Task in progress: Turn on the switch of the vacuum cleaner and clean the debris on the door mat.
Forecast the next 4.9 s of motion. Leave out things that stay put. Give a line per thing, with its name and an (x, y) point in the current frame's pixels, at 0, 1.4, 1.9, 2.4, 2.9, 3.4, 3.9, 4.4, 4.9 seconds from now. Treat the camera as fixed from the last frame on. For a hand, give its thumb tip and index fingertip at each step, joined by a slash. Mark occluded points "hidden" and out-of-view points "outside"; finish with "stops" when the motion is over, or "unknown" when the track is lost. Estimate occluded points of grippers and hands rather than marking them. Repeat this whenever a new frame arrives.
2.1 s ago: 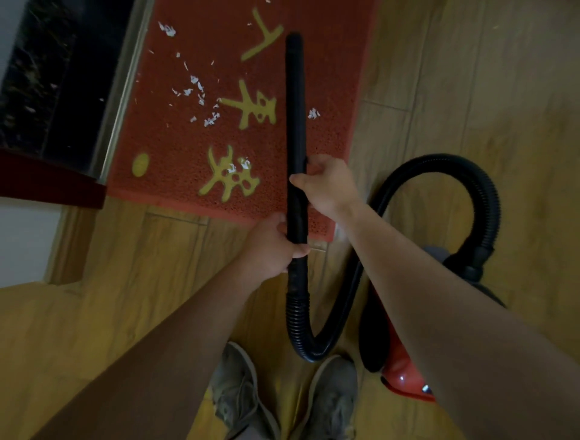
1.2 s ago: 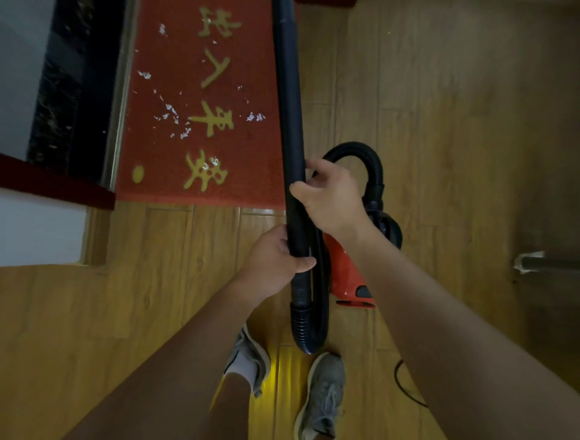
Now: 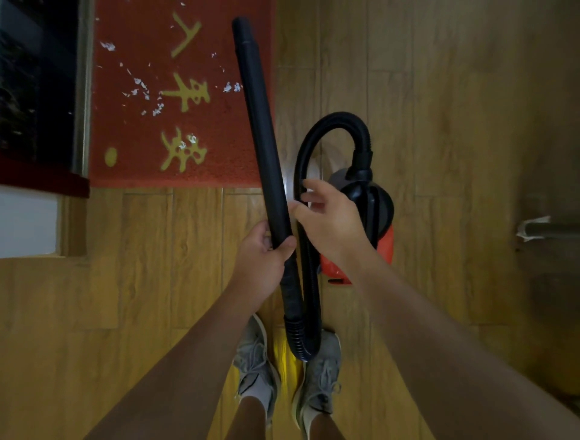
black vacuum wand with hose: (269, 170) (321, 210) (310, 215) (286, 207) (244, 217) (220, 211) (212, 210) (203, 185) (206, 185)
left hand: (292, 235)/(291, 225) (326, 263)/(329, 257) (320, 261)/(321, 257) (302, 254)/(306, 251) (268, 247)/(271, 247) (243, 246)/(247, 259) (231, 231)/(241, 241) (220, 199)/(226, 211) (215, 189)/(224, 197)
right hand: (292, 197)/(305, 174) (359, 268)/(363, 280) (355, 263)/(361, 276) (339, 251)/(344, 272) (277, 214)/(285, 220) (211, 194)/(218, 191) (201, 192)/(206, 185) (194, 174)/(196, 171) (196, 171)/(200, 175)

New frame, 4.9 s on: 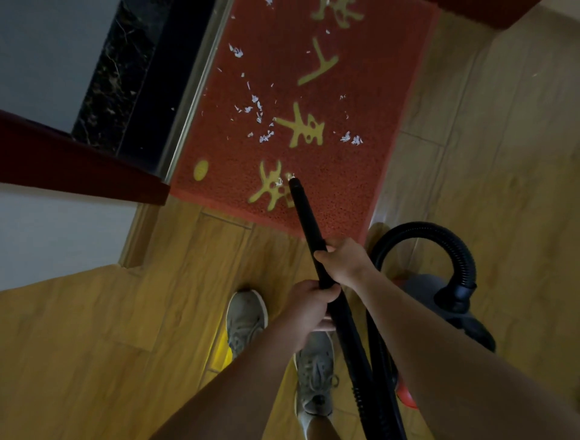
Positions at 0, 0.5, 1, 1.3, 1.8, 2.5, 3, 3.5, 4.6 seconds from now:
black vacuum wand with hose: (325, 270) (323, 274) (321, 264) (310, 254) (327, 240) (348, 220) (369, 214) (353, 196) (355, 195)
left hand: (341, 285)/(342, 291) (333, 279)/(337, 289) (331, 273)/(336, 280) (320, 263)/(326, 271) (336, 253)/(340, 261) (353, 232)/(357, 242) (385, 232)/(385, 232) (372, 218)/(367, 214) (370, 213)/(370, 212)
right hand: (318, 250)/(316, 250) (316, 250)/(316, 253) (315, 242)/(312, 242) (304, 235)/(302, 235) (325, 224)/(326, 232) (351, 197)/(354, 189) (369, 187)/(365, 180) (353, 170)/(350, 161) (349, 172)/(345, 165)

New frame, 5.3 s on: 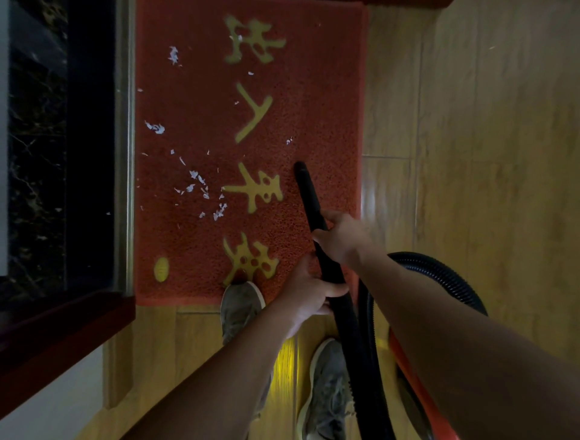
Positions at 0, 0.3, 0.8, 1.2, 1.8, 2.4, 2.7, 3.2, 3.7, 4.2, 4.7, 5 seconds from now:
black vacuum wand with hose: (329, 261) (329, 259) (320, 236) (310, 233) (278, 255) (277, 287) (284, 297) (268, 307) (247, 305) (229, 298) (218, 305) (242, 311)
left hand: (348, 286)/(336, 256) (348, 284)/(337, 254) (335, 258)/(331, 233) (327, 254)/(321, 229) (296, 274)/(285, 242) (300, 303)/(280, 275) (305, 317)/(286, 284) (288, 325)/(266, 292) (266, 322)/(251, 291) (248, 316)/(236, 288) (238, 323)/(227, 298) (261, 333)/(245, 301)
right hand: (316, 228)/(314, 210) (316, 226)/(315, 208) (307, 203)/(305, 194) (297, 199)/(294, 188) (257, 226)/(257, 200) (254, 261)/(250, 237) (260, 274)/(255, 247) (240, 288)/(235, 259) (219, 287)/(217, 257) (200, 281)/(200, 252) (192, 288)/(188, 258) (215, 294)/(211, 264)

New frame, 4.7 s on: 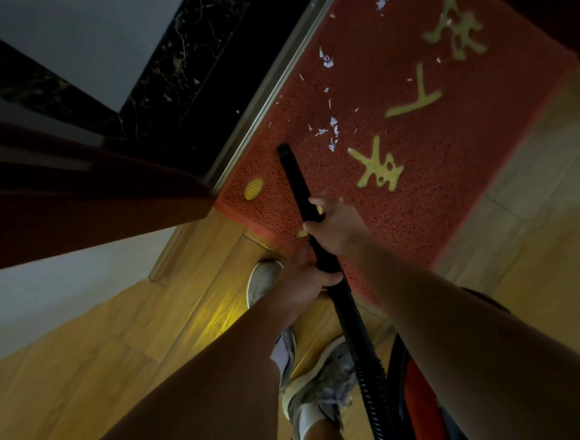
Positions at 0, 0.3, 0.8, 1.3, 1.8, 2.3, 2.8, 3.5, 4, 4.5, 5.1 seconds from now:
black vacuum wand with hose: (323, 250) (340, 268) (319, 262) (313, 240) (317, 225) (312, 219) (304, 209) (329, 191) (346, 172) (332, 179) (338, 203)
left hand: (341, 276)/(334, 249) (359, 297)/(346, 261) (338, 285)/(327, 254) (331, 260)/(324, 231) (333, 248)/(326, 218) (328, 237)/(320, 210) (322, 230)/(313, 201) (344, 205)/(341, 184) (360, 184)/(358, 163) (345, 194)/(344, 174) (354, 221)/(347, 197)
right hand: (308, 222)/(310, 194) (324, 239)/(326, 211) (300, 233)/(303, 204) (295, 210)/(298, 183) (300, 196)/(302, 169) (293, 189)/(296, 162) (285, 181)/(287, 153) (313, 158)/(314, 140) (335, 138)/(337, 119) (320, 143)/(324, 121) (323, 171)/(325, 148)

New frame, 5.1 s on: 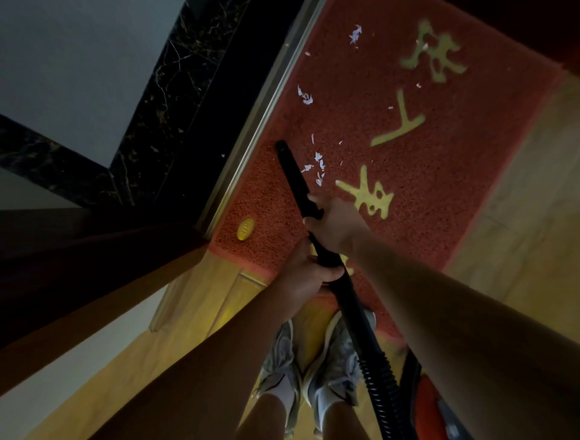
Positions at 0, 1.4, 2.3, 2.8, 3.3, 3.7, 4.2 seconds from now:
black vacuum wand with hose: (325, 249) (367, 300) (378, 303) (378, 290) (385, 273) (388, 265) (388, 244)
left hand: (342, 269)/(334, 241) (386, 329)/(377, 293) (398, 330)/(397, 300) (398, 317)/(384, 280) (406, 294)/(389, 262) (408, 290)/(393, 254) (407, 266)/(394, 241)
right hand: (308, 218)/(309, 191) (356, 264)/(357, 236) (364, 265)/(366, 238) (367, 253)/(368, 228) (372, 234)/(373, 210) (375, 227)/(378, 202) (371, 205)/(368, 187)

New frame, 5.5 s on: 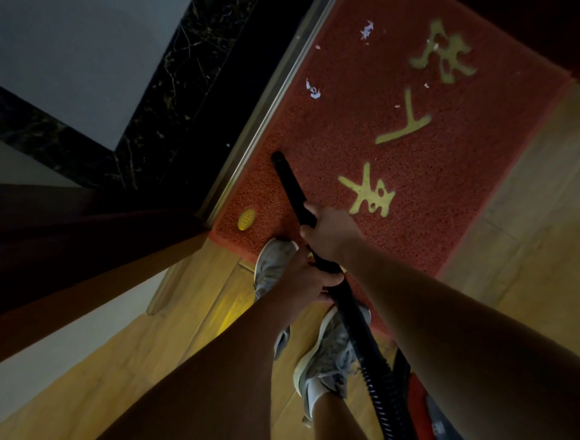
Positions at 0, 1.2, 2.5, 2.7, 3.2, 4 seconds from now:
black vacuum wand with hose: (324, 255) (405, 285) (400, 280) (401, 283) (421, 249) (432, 194)
left hand: (343, 276)/(333, 247) (418, 305)/(414, 280) (414, 298)/(409, 276) (416, 300)/(413, 281) (433, 267)/(431, 250) (447, 207)/(450, 192)
right hand: (304, 224)/(305, 195) (404, 247)/(400, 229) (401, 244)/(395, 228) (399, 245)/(397, 227) (419, 211)/(415, 194) (427, 162)/(423, 151)

